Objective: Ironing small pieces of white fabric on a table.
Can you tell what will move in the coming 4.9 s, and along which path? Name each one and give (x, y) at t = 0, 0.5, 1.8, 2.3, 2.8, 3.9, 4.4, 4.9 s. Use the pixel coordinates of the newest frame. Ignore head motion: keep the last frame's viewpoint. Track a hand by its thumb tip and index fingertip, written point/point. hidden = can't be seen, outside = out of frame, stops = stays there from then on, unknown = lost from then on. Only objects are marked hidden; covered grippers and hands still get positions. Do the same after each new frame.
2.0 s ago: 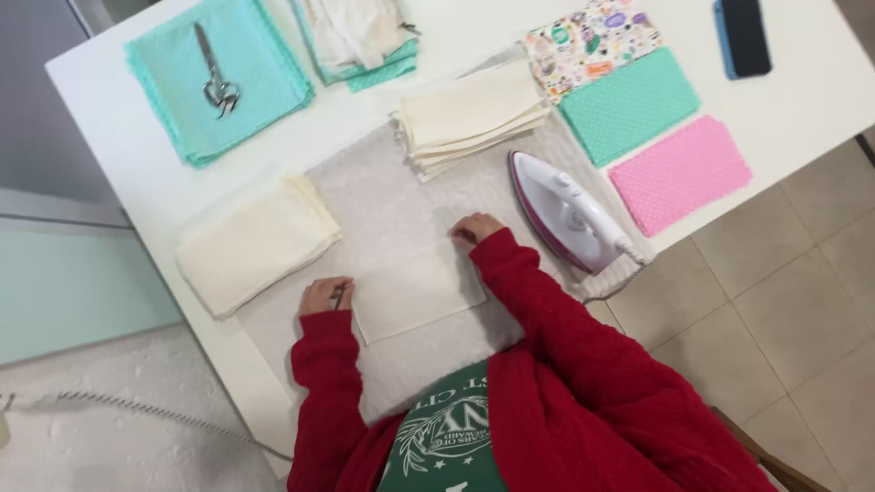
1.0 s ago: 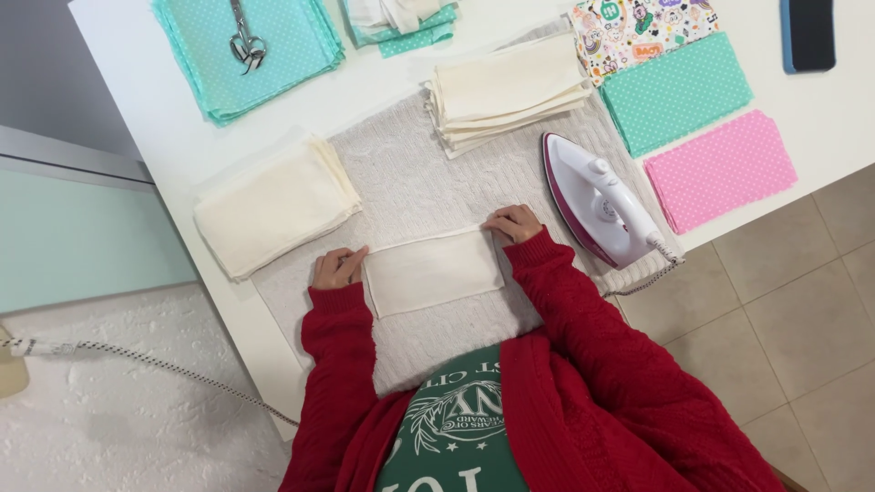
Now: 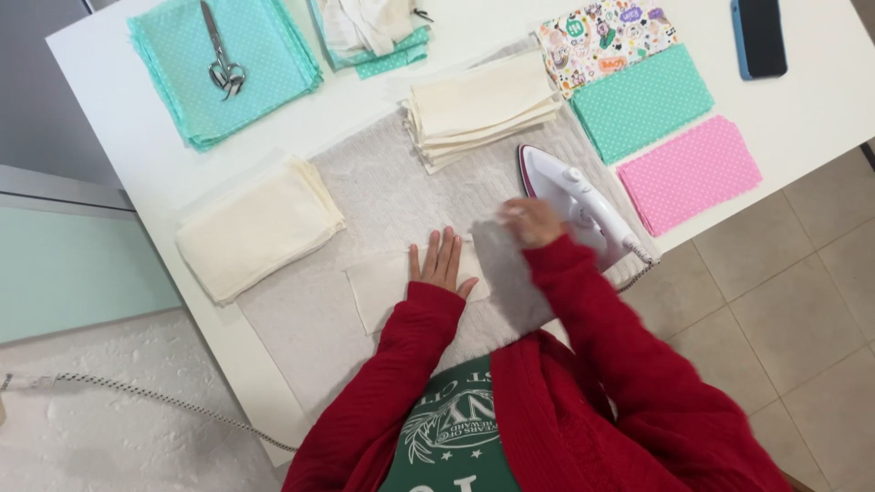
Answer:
white and maroon iron: (577, 205) (562, 204) (523, 231) (500, 227) (478, 228) (430, 240) (396, 245) (385, 251)
left hand: (476, 279)/(458, 239) (478, 276)/(461, 237) (454, 265)/(437, 229) (408, 252)/(410, 253) (390, 256)/(389, 260) (346, 269)/(358, 262) (311, 298)/(322, 276) (327, 298)/(337, 309)
right hand: (502, 216)/(499, 215) (553, 202)/(578, 183) (522, 244)/(535, 223) (502, 241)/(512, 217) (484, 242)/(491, 219) (426, 255)/(437, 229) (393, 257)/(403, 233) (381, 268)/(389, 242)

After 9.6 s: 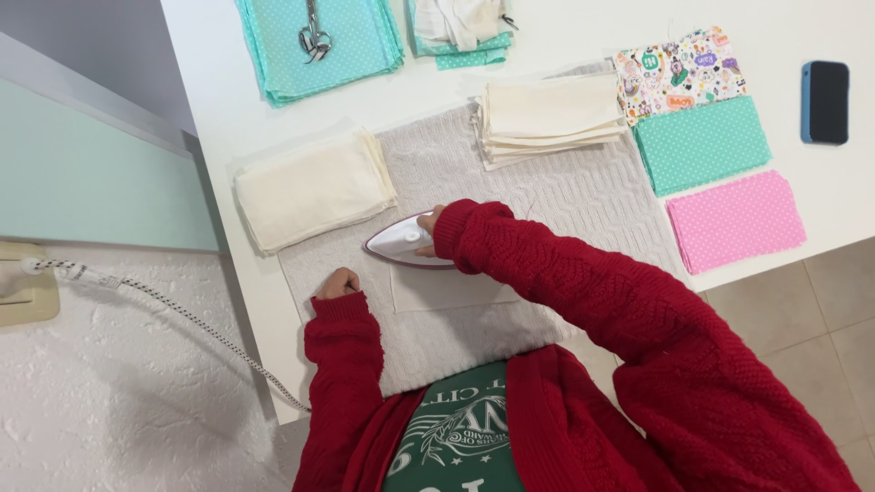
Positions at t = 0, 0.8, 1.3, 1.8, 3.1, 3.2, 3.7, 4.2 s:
white and maroon iron: (425, 238) (526, 236) (583, 230) (598, 242) stops
small white fabric piece: (455, 279) (455, 279) (452, 272) (455, 277) (437, 303) (438, 303) (445, 298) (446, 303)
left hand: (352, 268)/(364, 274) (366, 265)/(389, 248) (486, 235)/(483, 231) (489, 240)/(487, 236) (385, 303)/(374, 290) (385, 294)/(373, 281) (382, 280)/(382, 275) (381, 283)/(384, 283)
right hand: (421, 246)/(436, 228) (519, 238)/(537, 221) (572, 225)/(599, 211) (514, 272)/(530, 240) (454, 278)/(448, 249) (478, 269)/(476, 245) (495, 255)/(494, 250) (502, 256)/(498, 261)

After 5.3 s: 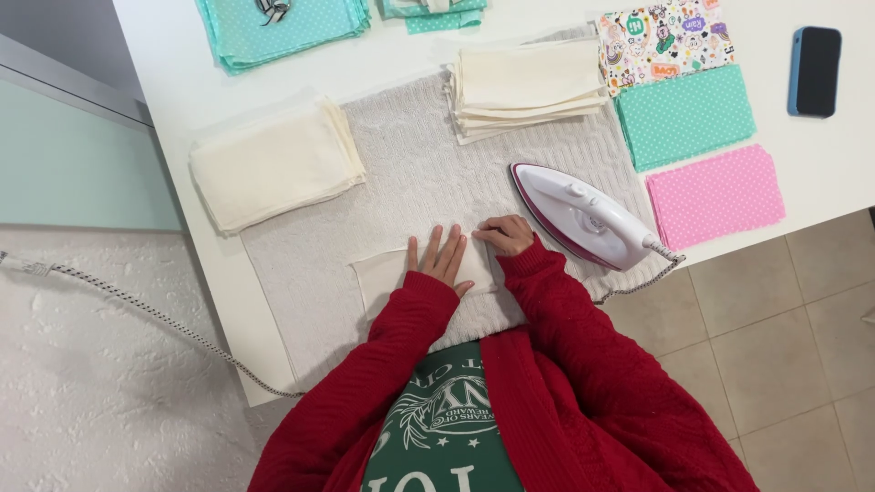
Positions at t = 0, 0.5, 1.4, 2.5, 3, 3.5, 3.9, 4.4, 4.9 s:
white and maroon iron: (582, 216) (582, 216) (582, 216) (518, 226) (480, 229) (451, 232) (430, 237) (397, 248) (392, 247)
left hand: (472, 280)/(463, 239) (472, 280)/(463, 239) (473, 285)/(463, 244) (455, 281)/(441, 241) (372, 254)/(371, 247) (368, 249)/(367, 255) (340, 267)/(348, 259) (317, 275)/(323, 270) (313, 270)/(320, 268)
right hand: (482, 228)/(476, 236) (484, 227)/(474, 236) (548, 183)/(548, 188) (515, 241)/(532, 220) (476, 244)/(494, 221) (448, 249)/(467, 225) (427, 253)/(448, 228) (388, 263)/(412, 239) (384, 262)/(405, 237)

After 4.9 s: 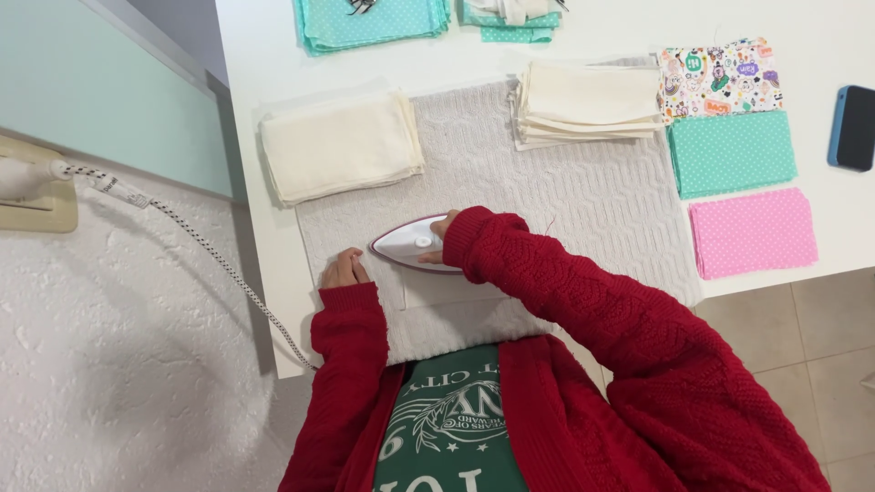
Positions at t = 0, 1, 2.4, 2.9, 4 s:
white and maroon iron: (432, 243) (431, 242) (498, 241) (545, 242) (566, 242)
left hand: (353, 256)/(359, 254) (352, 256)/(358, 253) (398, 267)/(404, 251) stops
right hand: (423, 257)/(444, 237) (420, 256)/(443, 235) (486, 248)/(511, 233) (532, 242)/(559, 234) (555, 241)/(582, 234)

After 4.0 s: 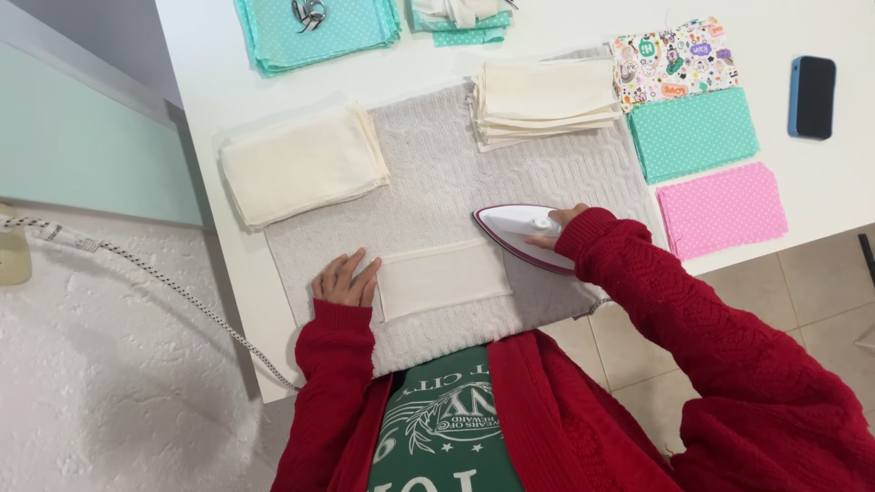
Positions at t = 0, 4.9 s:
white and maroon iron: (539, 238) (386, 262)
left hand: (375, 278)/(381, 262) (328, 272)/(336, 296)
right hand: (527, 238)/(555, 228) (383, 267)/(412, 253)

